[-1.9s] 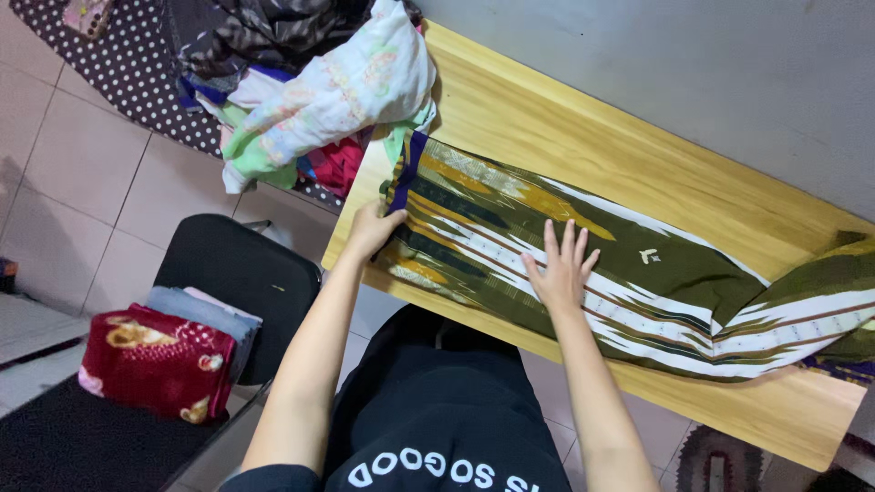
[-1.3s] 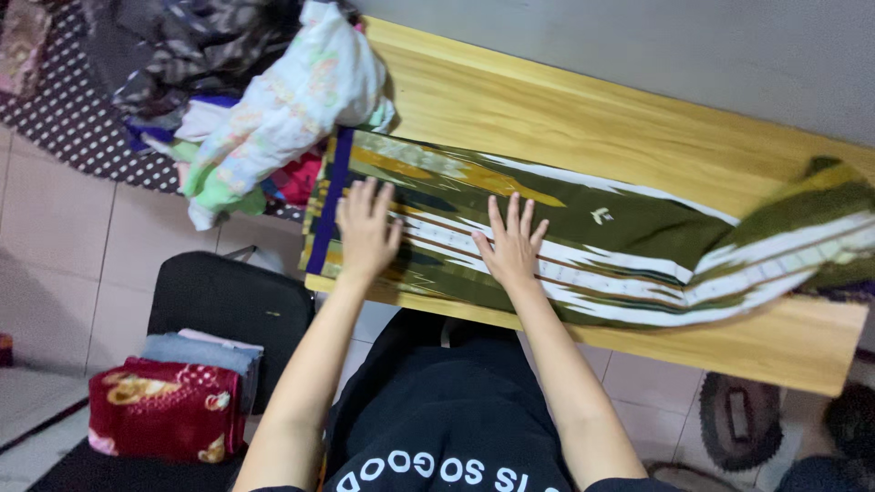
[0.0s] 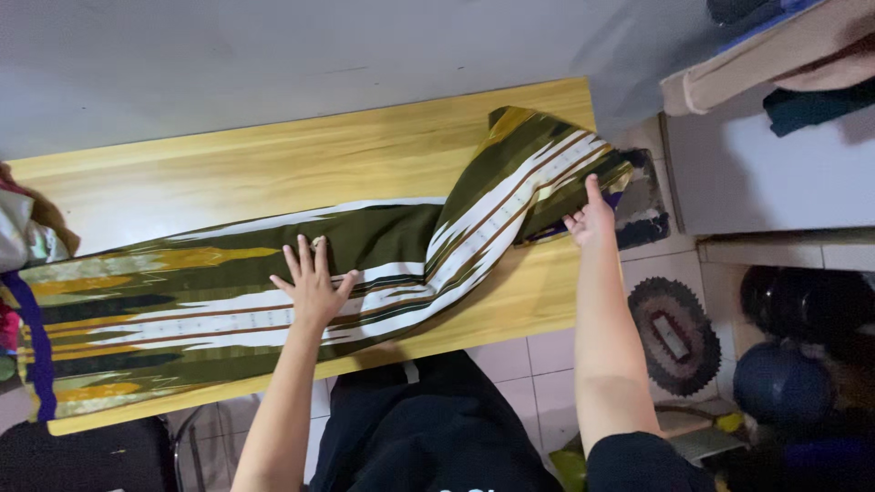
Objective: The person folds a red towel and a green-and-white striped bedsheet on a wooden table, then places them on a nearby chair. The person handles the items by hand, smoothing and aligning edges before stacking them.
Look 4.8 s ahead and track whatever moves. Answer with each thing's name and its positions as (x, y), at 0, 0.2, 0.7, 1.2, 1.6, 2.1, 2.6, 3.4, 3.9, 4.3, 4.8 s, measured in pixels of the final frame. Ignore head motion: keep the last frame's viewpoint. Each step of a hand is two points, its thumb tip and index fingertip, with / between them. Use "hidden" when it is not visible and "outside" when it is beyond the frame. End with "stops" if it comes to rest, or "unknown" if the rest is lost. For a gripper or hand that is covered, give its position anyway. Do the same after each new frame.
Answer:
green-and-white striped bedsheet: (349, 280) (349, 280) (376, 279) (390, 272) (390, 273) (408, 278) (417, 289) (430, 267) (399, 286) (299, 343) (205, 367)
left hand: (356, 273)/(320, 239) (357, 274)/(322, 240) (361, 267)/(326, 232) (366, 268)/(329, 231) (421, 229)/(421, 197) (452, 199)/(452, 188) (529, 196)/(533, 185) (516, 287)/(497, 249) (471, 323)/(455, 288) (364, 365)/(348, 337) (202, 408)/(177, 390)
right hand: (592, 177)/(578, 186) (597, 162)/(592, 161) (645, 257)/(631, 236) (647, 273)/(632, 256) (650, 273)/(637, 257) (661, 290)/(651, 276) (662, 288)/(645, 278) (708, 268)/(698, 244) (629, 239)/(597, 210) (433, 280)/(414, 251) (239, 318)/(233, 287)

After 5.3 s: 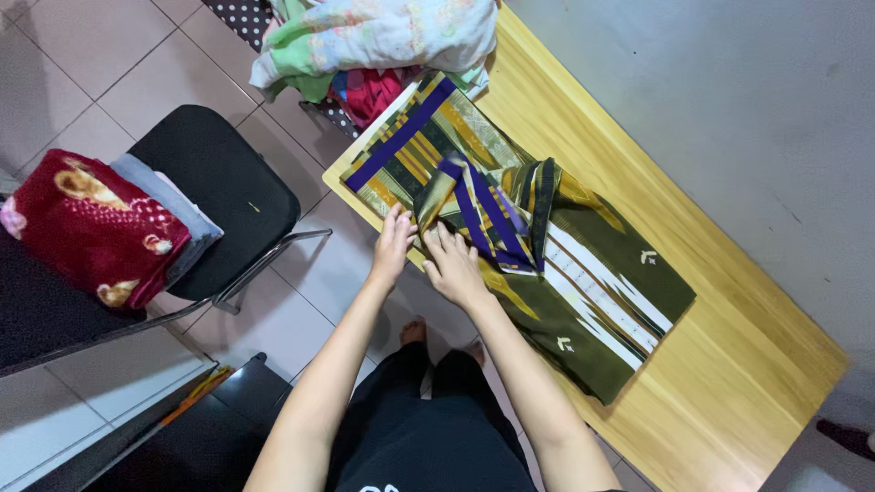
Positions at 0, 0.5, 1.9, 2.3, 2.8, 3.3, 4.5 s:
green-and-white striped bedsheet: (526, 239) (524, 225) (468, 196) (468, 205) (481, 229) (491, 245) (546, 296)
left hand: (405, 219)/(399, 202) (450, 208)/(425, 179) (344, 186)/(337, 176) (336, 175)/(327, 166) (413, 249)/(412, 246) (501, 335)/(506, 336) (646, 456)/(637, 419)
right hand: (429, 258)/(430, 229) (542, 210)/(556, 206) (454, 101)/(449, 78) (472, 96)/(470, 73) (552, 187)/(562, 192) (633, 295)/(645, 297) (712, 359)/(693, 336)

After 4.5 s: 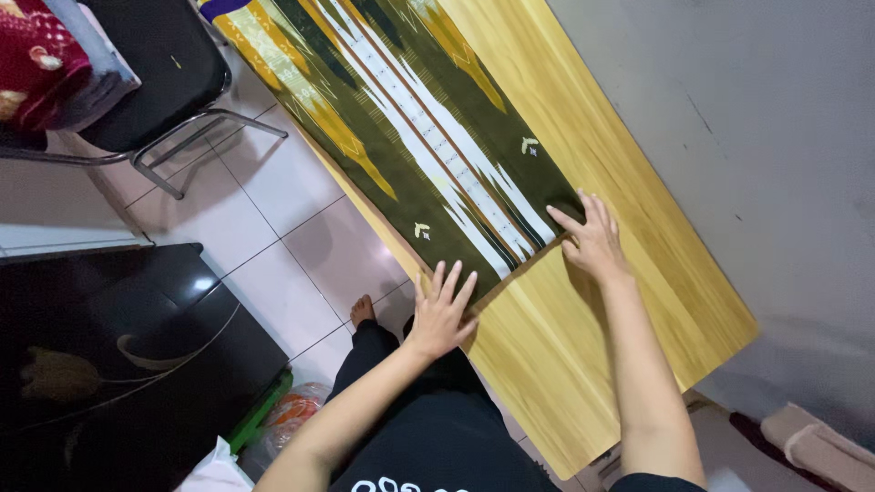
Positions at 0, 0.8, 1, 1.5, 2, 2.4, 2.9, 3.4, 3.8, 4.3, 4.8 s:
green-and-white striped bedsheet: (410, 123) (398, 122) (378, 115) (310, 59) (326, 17) outside outside outside hidden outside (429, 92)
left hand: (474, 322)/(471, 276) (403, 254)/(411, 245) (346, 194)/(352, 183) (247, 61)/(233, 4) outside outside unknown
right hand: (568, 241)/(552, 209) (568, 222)/(567, 220) (553, 195)/(552, 192) (501, 71)/(505, 75) (572, 39)/(584, 25) (534, 36)/outside unknown

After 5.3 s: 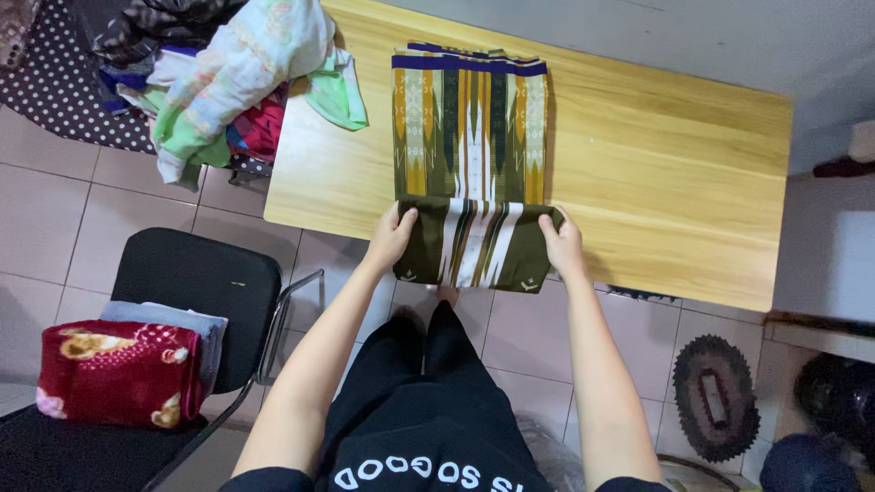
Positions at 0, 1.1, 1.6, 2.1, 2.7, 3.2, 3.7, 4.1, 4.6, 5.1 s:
green-and-white striped bedsheet: (472, 171) (467, 138) (471, 129) (463, 134) (461, 128) (468, 89) (465, 94) (460, 76) (463, 83) (466, 81)
left hand: (414, 210)/(419, 204) (413, 192)/(401, 177) (402, 208)/(380, 196) (409, 236)/(424, 197) (398, 198)/(402, 180) (407, 45)/(406, 41) (413, 60)/(391, 30) (456, 75)/(459, 45) (426, 51)/(409, 21) (444, 107)/(427, 71)
right hand: (542, 216)/(540, 212) (522, 170)/(530, 164) (527, 205)/(539, 190) (491, 253)/(492, 205) (529, 212)/(529, 196) (542, 62)/(547, 59) (532, 81)/(543, 62) (466, 65)/(465, 41) (498, 65)/(510, 43) (488, 91)/(494, 66)

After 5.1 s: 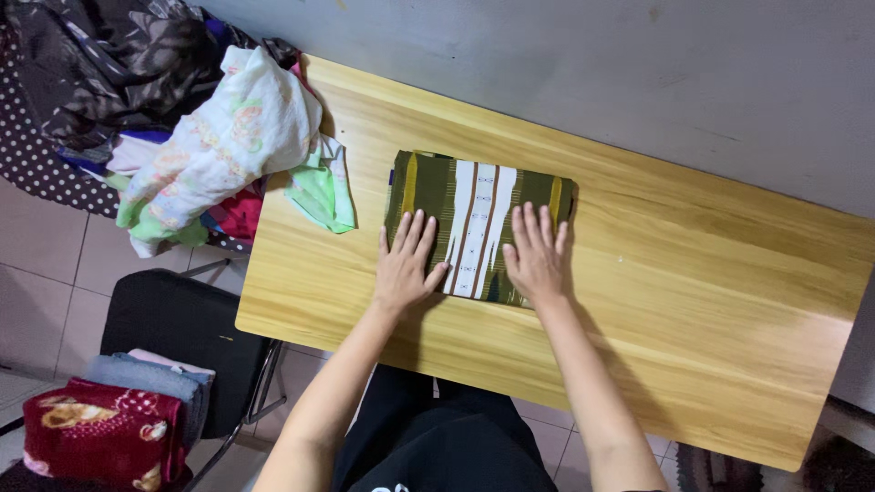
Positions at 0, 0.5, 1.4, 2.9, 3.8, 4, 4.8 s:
green-and-white striped bedsheet: (479, 230) (476, 239) (446, 258) (172, 489) outside outside (28, 465)
left hand: (447, 264)/(430, 218) (427, 298)/(424, 248) (406, 281)/(384, 258) outside/(188, 469) outside outside/(64, 487) outside/(85, 482)
right hand: (504, 241)/(517, 207) (494, 203)/(511, 165) (499, 259)/(500, 243) (257, 417)/(252, 393) (109, 460)/(119, 449) (96, 440)/(107, 430) (76, 425)/(91, 419)

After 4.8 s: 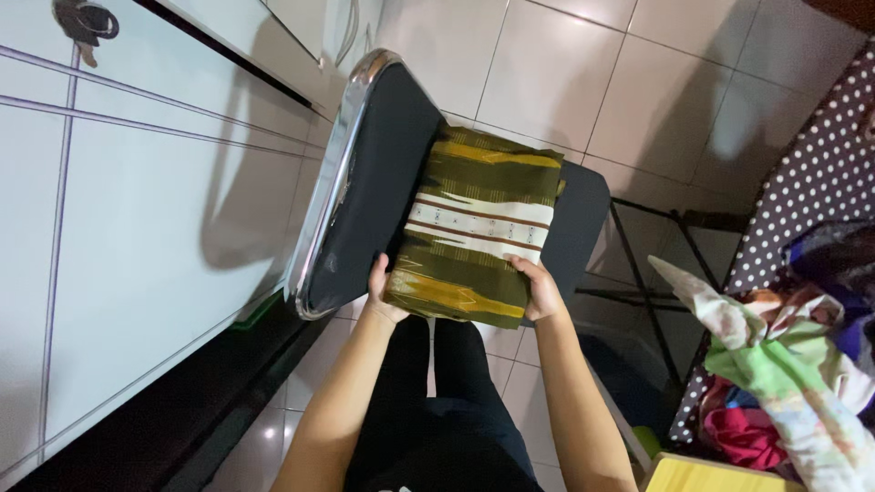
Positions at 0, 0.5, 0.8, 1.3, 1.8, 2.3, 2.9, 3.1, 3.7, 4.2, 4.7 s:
green-and-white striped bedsheet: (476, 225) (464, 211) (455, 219) (455, 216) (453, 251) (458, 260) (483, 255) stops
left hand: (382, 253)/(426, 250) (382, 264)/(417, 239) (393, 265)/(422, 250) (408, 295)/(399, 280) (417, 204)/(411, 175) (433, 219)/(433, 187) (446, 240)/(444, 208) (446, 243)/(440, 209) (530, 321)/(535, 280) (630, 391)/(664, 356) (767, 416)/(825, 392)
right hand: (519, 258)/(508, 250) (496, 251)/(504, 234) (483, 259)/(489, 238) (479, 265)/(521, 232) (495, 206)/(514, 198) (511, 221)/(532, 203) (459, 251)/(472, 218) (462, 259)/(478, 226) (541, 315)/(575, 286) (644, 391)/(699, 383) (805, 444)/outside

